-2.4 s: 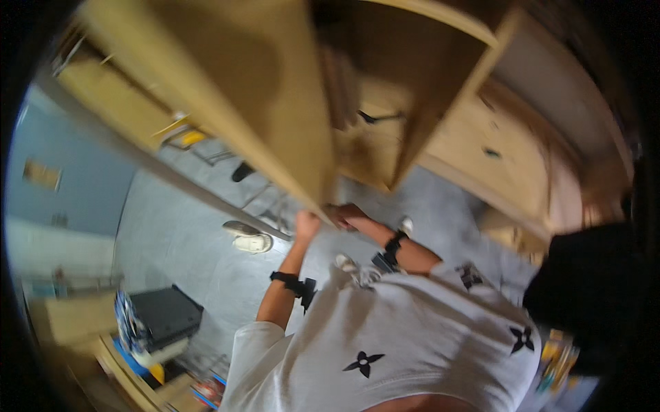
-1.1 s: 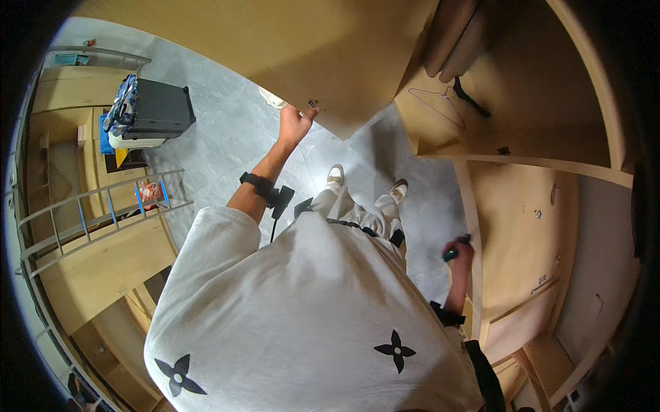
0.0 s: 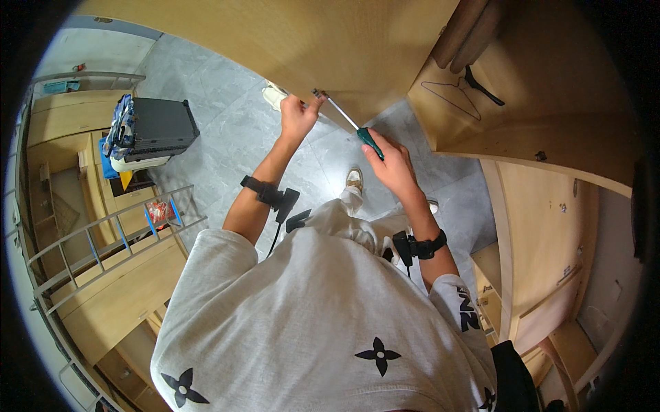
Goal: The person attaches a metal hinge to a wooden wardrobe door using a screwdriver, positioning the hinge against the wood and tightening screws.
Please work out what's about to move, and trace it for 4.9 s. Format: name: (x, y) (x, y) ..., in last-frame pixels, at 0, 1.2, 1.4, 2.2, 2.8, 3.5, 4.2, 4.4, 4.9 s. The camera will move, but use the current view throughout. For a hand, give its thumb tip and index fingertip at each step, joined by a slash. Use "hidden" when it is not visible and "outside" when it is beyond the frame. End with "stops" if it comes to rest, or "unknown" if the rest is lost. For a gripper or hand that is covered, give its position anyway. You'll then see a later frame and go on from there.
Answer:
wooden wardrobe door: (299, 46) (287, 28) (286, 26) (283, 16) (283, 10) stops
right hand: (367, 146)/(369, 131) (387, 146)/(388, 141) (392, 144)/(400, 137) (387, 145)/(395, 137) (391, 143)/(406, 132) (377, 148)/(388, 131) (379, 138)/(373, 136) (372, 146)/(376, 129) (371, 132)/(372, 121)

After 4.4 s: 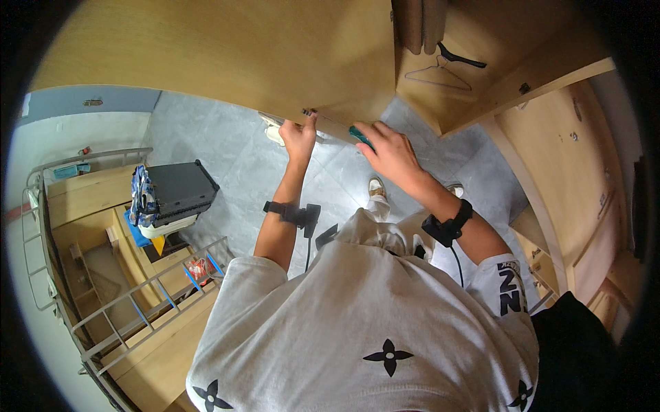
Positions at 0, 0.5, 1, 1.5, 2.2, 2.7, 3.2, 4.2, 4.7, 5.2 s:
wooden wardrobe door: (247, 51) (246, 50) (249, 56) (245, 62) (244, 66) (245, 65) (240, 64) (246, 59) (264, 53) (267, 41)
green-handled screwdriver: (354, 131) (352, 128) (347, 134) (365, 143) (358, 144) (356, 147) (358, 146) (365, 140) stops
left hand: (313, 114)/(308, 111) (311, 111)/(308, 111) (310, 115)/(309, 114) (319, 123)/(314, 113) (324, 123)/(319, 114) stops
right hand: (362, 144)/(361, 128) (358, 132)/(357, 123) (349, 133)/(344, 123) (367, 148)/(364, 138) (361, 149)/(357, 136) (360, 147)/(353, 140) (363, 148)/(355, 144) (377, 152)/(378, 136) (387, 138)/(389, 136) (382, 144)/(386, 139)

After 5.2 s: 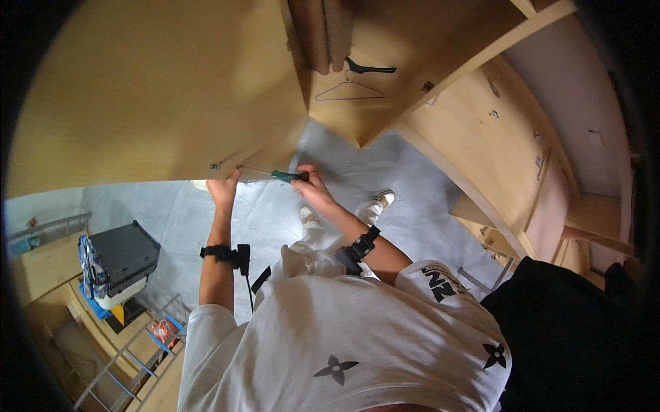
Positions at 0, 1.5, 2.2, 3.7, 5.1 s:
wooden wardrobe door: (170, 98) (165, 125) outside outside outside
green-handled screwdriver: (277, 174) (273, 179) (403, 196) hidden (497, 147)
small metal hinge: hidden hidden hidden (477, 108) (428, 50)
left hand: (236, 169)/(231, 162) (235, 170)/(231, 162) (359, 136)/(343, 133) (384, 94)/(373, 95) (419, 84)/(419, 83)
right hand: (293, 176)/(297, 170) (278, 179)/(277, 179) (395, 196)/(395, 200) (477, 104)/(481, 105) (438, 61)/(437, 53)

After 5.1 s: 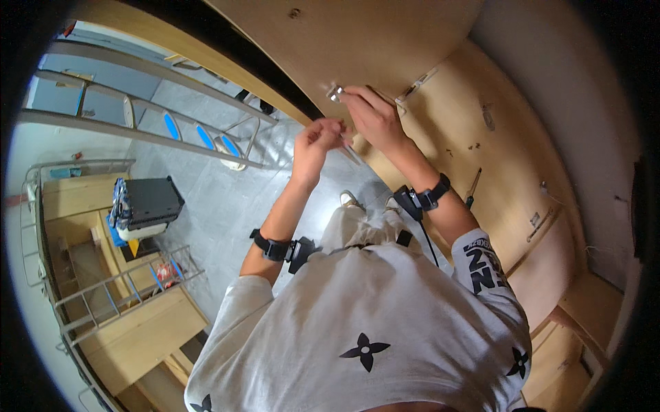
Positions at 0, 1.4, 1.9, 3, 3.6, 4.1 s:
small metal hinge: (335, 94) (329, 109) (327, 104) (325, 99) stops
left hand: (335, 128)/(342, 126) (321, 113)/(330, 114) (324, 111)/(328, 114) (317, 107)/(328, 108) (312, 112)/(324, 111) (312, 114)/(324, 110)
right hand: (352, 103)/(346, 96) (341, 108)/(339, 106) (343, 106)/(344, 106) (332, 101)/(333, 112) (333, 102)/(333, 114) unknown

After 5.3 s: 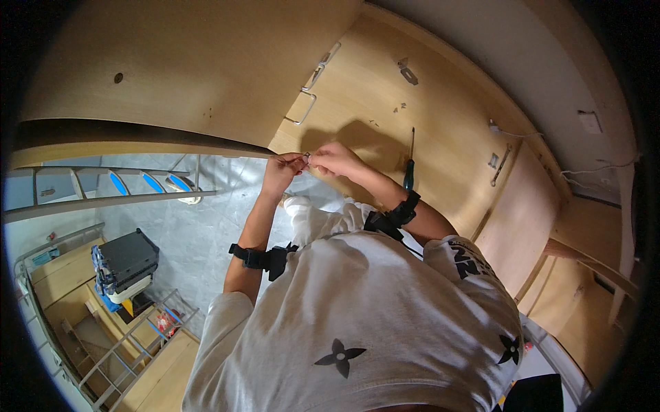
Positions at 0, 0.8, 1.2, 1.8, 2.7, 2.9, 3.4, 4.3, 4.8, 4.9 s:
small metal hinge: (306, 158) (225, 167) (217, 136) (217, 128) (283, 180) (289, 181) (293, 186) (281, 190) (286, 191) (288, 190)
small metal screws: (399, 107) (399, 107) (399, 107) (399, 107) (410, 97) hidden hidden (365, 139) (372, 150) (371, 149)
left hand: (302, 157)/(308, 157) (220, 170)/(223, 166) (217, 137)/(220, 134) (210, 122)/(223, 126) (273, 179)/(278, 181) (279, 179)/(284, 181) (287, 181)/(289, 184) (276, 192)/(279, 195) stops
right hand: (309, 159)/(318, 167) (229, 165)/(233, 165) (212, 146)/(214, 156) (212, 138)/(212, 147) (402, 101)/(409, 99) (385, 104)/(391, 99) (364, 141)/(364, 134) (371, 146)/(373, 138) (374, 151)/(377, 147) (379, 150)/(385, 144)

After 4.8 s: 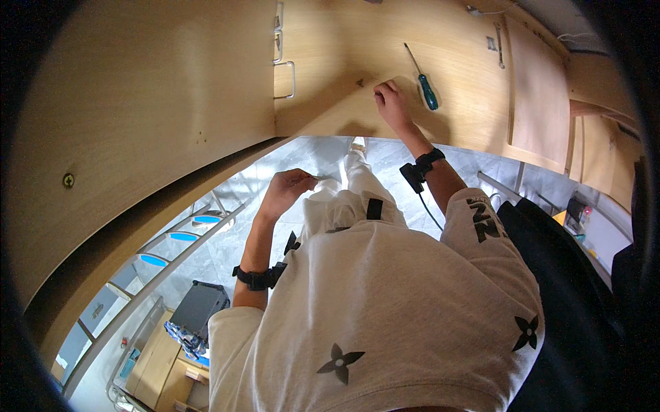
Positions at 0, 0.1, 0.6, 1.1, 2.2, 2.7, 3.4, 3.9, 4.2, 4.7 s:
green-handled screwdriver: (423, 79) (423, 79) (416, 85) (381, 95) (261, 256) (274, 247) (283, 267) (237, 258) (231, 263) (232, 253)
small metal hinge: (317, 178) (318, 177) (317, 180) hidden (241, 231) (251, 229) (231, 189) (230, 190) (232, 188) (232, 172)
left hand: (311, 182)/(315, 182) (309, 181)/(314, 181) (309, 175)/(315, 176) (302, 162)/(309, 161) (239, 233)/(244, 233) (255, 233)/(255, 225) (231, 192)/(232, 185) (225, 190)/(229, 184) (227, 187)/(230, 180) (225, 171)/(231, 163)
right hand: (377, 93)/(377, 87) (381, 89)/(385, 81) (411, 85)/(417, 83) (372, 102)/(379, 104) (246, 239)/(254, 238) (263, 234)/(270, 231) (274, 267)/(278, 249) (238, 256)/(242, 227) (231, 256)/(235, 226) (230, 244)/(236, 214)

